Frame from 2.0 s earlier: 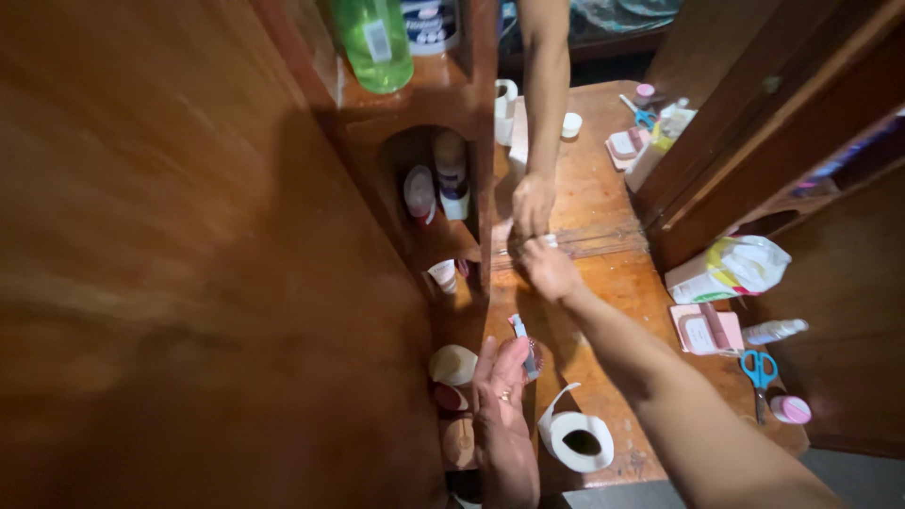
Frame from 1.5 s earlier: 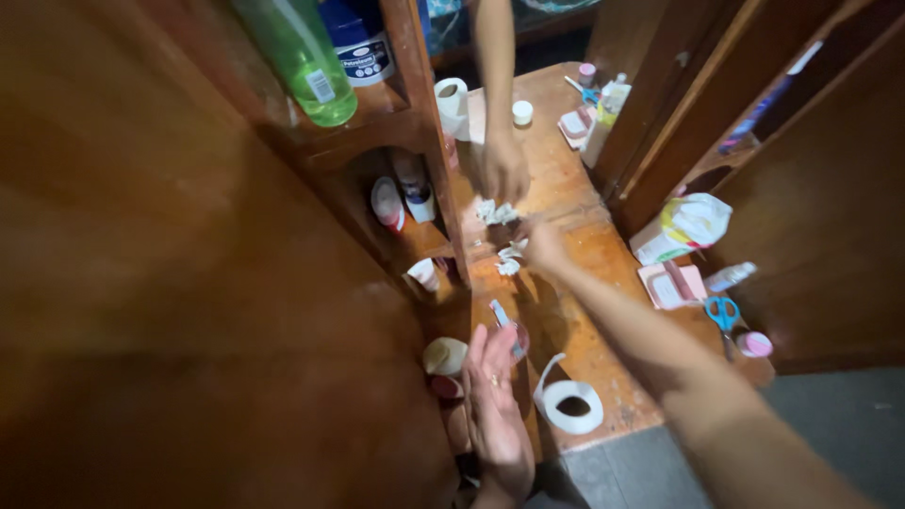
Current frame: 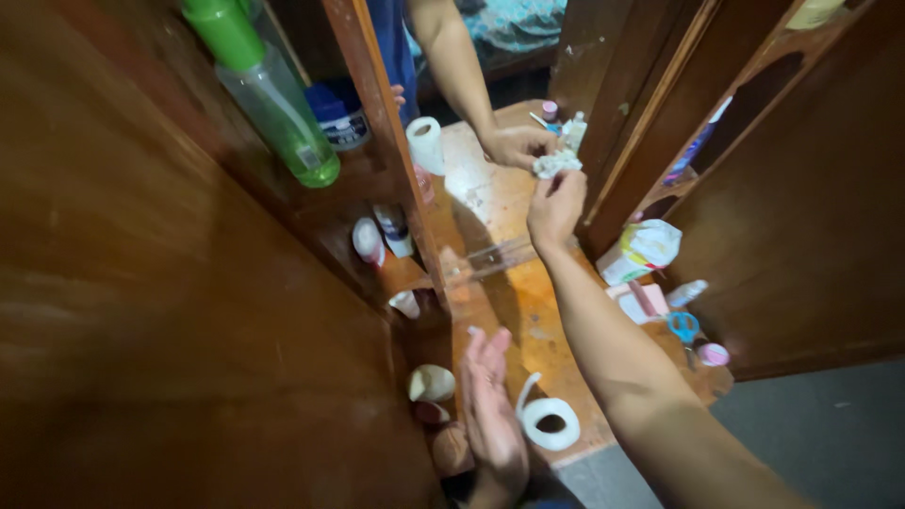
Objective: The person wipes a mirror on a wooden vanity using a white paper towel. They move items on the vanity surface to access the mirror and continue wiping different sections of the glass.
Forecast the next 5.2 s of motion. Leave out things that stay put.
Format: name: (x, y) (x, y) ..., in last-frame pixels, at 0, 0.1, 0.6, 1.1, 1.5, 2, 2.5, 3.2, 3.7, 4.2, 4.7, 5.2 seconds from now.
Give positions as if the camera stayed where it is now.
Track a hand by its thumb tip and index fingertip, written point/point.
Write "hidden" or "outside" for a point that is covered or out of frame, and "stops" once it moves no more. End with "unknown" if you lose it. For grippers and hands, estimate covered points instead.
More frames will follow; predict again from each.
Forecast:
crumpled white tissue wad: (560, 167) (559, 158) (621, 3) outside (582, 59) (580, 48) (553, 11) outside outside (593, 38) outside hidden
left hand: (472, 375)/(481, 337) (474, 362)/(479, 327) (472, 279)/(468, 255) (465, 252)/(460, 235) (456, 249)/(464, 234) (468, 234)/(468, 215) (456, 253)/(454, 237) (462, 269)/(458, 256) (453, 278)/(447, 267) (460, 279)/(456, 267) (468, 268)/(461, 258) (467, 268)/(463, 256)
right hand: (546, 169)/(557, 172) (549, 167)/(562, 167) (605, 41)/(622, 27) (600, 19)/(631, 8) (588, 80)/(582, 58) (587, 61)/(575, 39) (544, 6)/outside outside (561, 40)/(558, 4) (590, 44)/(597, 19) outside outside

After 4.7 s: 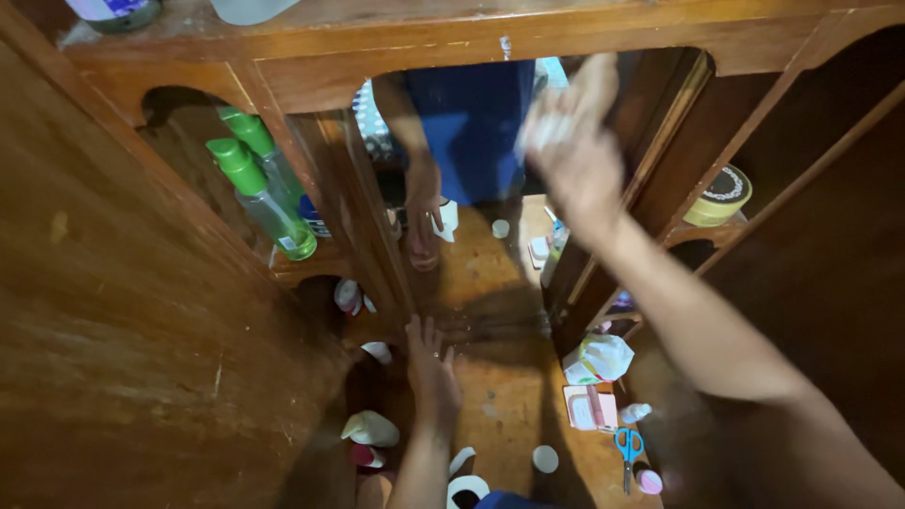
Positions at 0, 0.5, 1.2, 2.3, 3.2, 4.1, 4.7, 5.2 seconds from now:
crumpled white tissue wad: (552, 134) hidden hidden (409, 267) hidden (480, 225) (469, 251) (548, 117)
left hand: (411, 329)/(416, 316) (412, 327)/(419, 314) (406, 327)/(418, 309) (387, 375)/(401, 361) (413, 355)/(430, 341) (417, 349)/(432, 340) (421, 340)/(438, 329) (436, 328)/(449, 318)
right hand: (530, 160)/(531, 158) (602, 82)/(604, 66) (449, 111)/(449, 105) (420, 292)/(409, 275) (491, 179)/(492, 165) (492, 210)/(482, 200) (502, 255)/(493, 243) (520, 207)/(514, 193)

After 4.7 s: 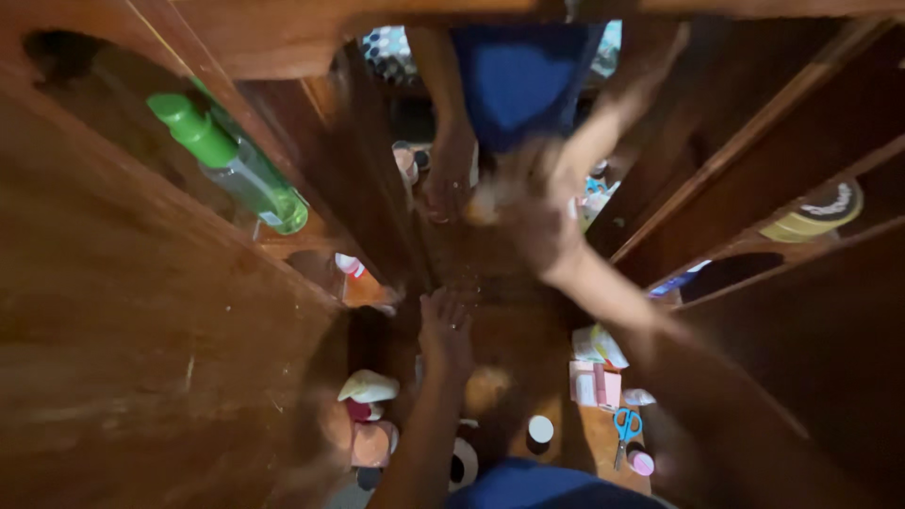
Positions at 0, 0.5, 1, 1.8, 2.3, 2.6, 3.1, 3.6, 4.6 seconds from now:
crumpled white tissue wad: (488, 206) (615, 43) (588, 150) (560, 260) (550, 257) (544, 268) (529, 271) (540, 294) (483, 288)
left hand: (423, 299)/(443, 286) (440, 287)/(457, 276) (442, 285)/(457, 278) (426, 322)/(451, 301) (384, 411)/(399, 378) (376, 429)/(390, 398) (374, 440)/(388, 403) (378, 427)/(392, 394) (365, 417)/(378, 386)
right hand: (526, 215)/(517, 201) (557, 162)/(552, 143) (667, 61)/(689, 16) (561, 268)/(565, 261) (553, 253)/(568, 257) (540, 257)/(548, 262) (529, 267)/(532, 269) (545, 291)/(549, 295) (502, 272)/(495, 269)

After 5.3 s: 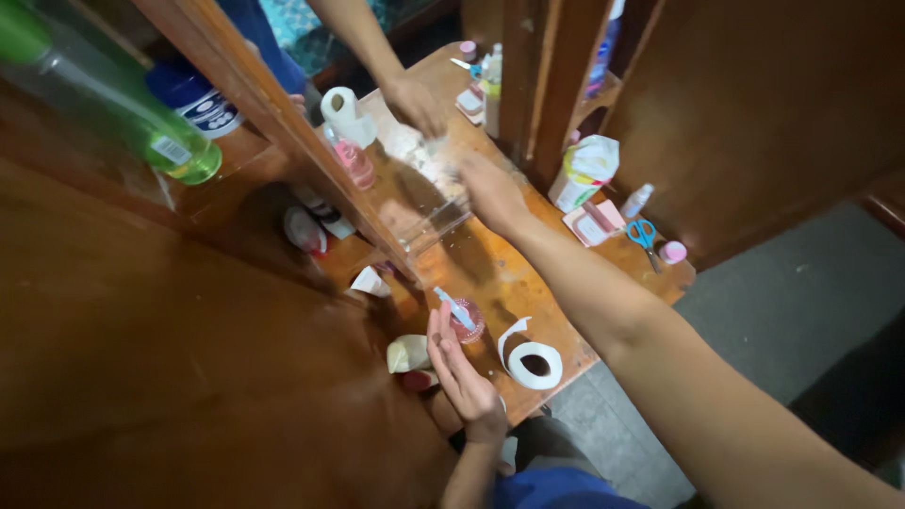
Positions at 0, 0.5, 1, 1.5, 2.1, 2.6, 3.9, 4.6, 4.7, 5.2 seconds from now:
crumpled white tissue wad: (450, 165) (570, 285) (642, 290) (619, 294) (618, 308) stops
white toilet paper roll: (534, 365) (534, 365) (534, 365) (534, 365) (517, 355) (548, 305) (516, 362) (490, 366) (493, 366) hidden
folded white tissue sheet: hidden hidden hidden hidden hidden hidden (567, 301) (583, 289) (578, 257) outside
left hand: (446, 348)/(443, 313) (544, 316)/(522, 295) (555, 302)/(546, 286) (548, 338)/(535, 317) (549, 381)/(541, 366) (548, 316)/(553, 312) (519, 340)/(504, 346) (517, 394)/(499, 383) (522, 393)/(500, 383) (550, 347)/(527, 328)
right hand: (465, 185)/(457, 172) (578, 283)/(577, 267) (649, 285)/(641, 272) (636, 303)/(621, 291) (569, 365)/(559, 339) (602, 381)/(582, 369) (595, 322)/(581, 305) (600, 268)/(588, 266) (596, 241)/(588, 236) outside

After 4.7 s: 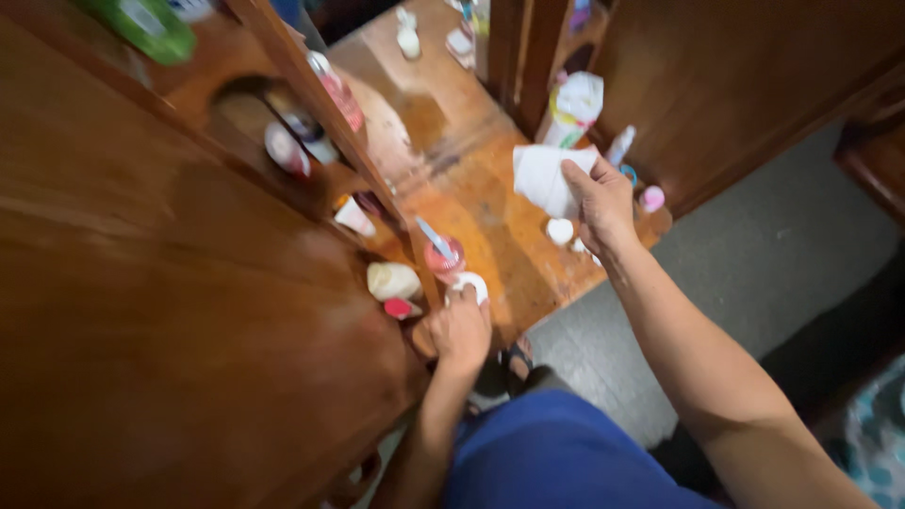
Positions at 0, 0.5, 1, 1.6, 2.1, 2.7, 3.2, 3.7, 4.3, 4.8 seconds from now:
white toilet paper roll: (470, 290) hidden hidden hidden (452, 285) stops
folded white tissue sheet: (552, 177) outside outside outside (325, 109) (357, 150) outside outside outside outside
left hand: (489, 301)/(470, 292) (511, 246)/(493, 229) (484, 231)/(472, 222) (451, 232)/(438, 217) (419, 240)/(410, 229) (405, 223)/(396, 212) (414, 188)/(405, 177) (432, 206)/(421, 190) (446, 219)/(438, 206) (433, 228)/(427, 215)
right hand: (569, 161)/(563, 157) outside outside outside (349, 135)/(336, 119) (393, 168)/(364, 155) outside outside outside outside

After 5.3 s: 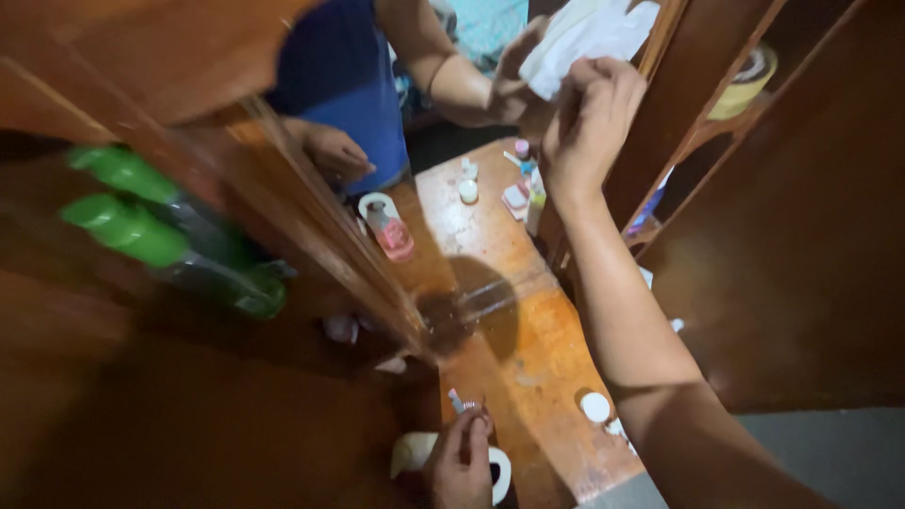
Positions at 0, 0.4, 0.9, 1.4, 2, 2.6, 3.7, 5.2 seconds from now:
folded white tissue sheet: (601, 45) (569, 210) (554, 266) (538, 266) (519, 267) (521, 35) (459, 195) (425, 328)
left hand: (479, 426)/(477, 411) (474, 435)/(471, 419) (488, 430)/(486, 417) (490, 430)/(488, 417) (465, 446)/(466, 434) (447, 410)/(449, 397) (448, 405)/(450, 393) (447, 464)/(447, 451)
right hand: (566, 90)/(576, 74) (553, 230)/(562, 213) (551, 261)/(553, 258) (522, 54)/(525, 40) (510, 288)/(509, 281) (504, 116)/(507, 96) (460, 234)/(466, 219) (429, 345)/(422, 336)

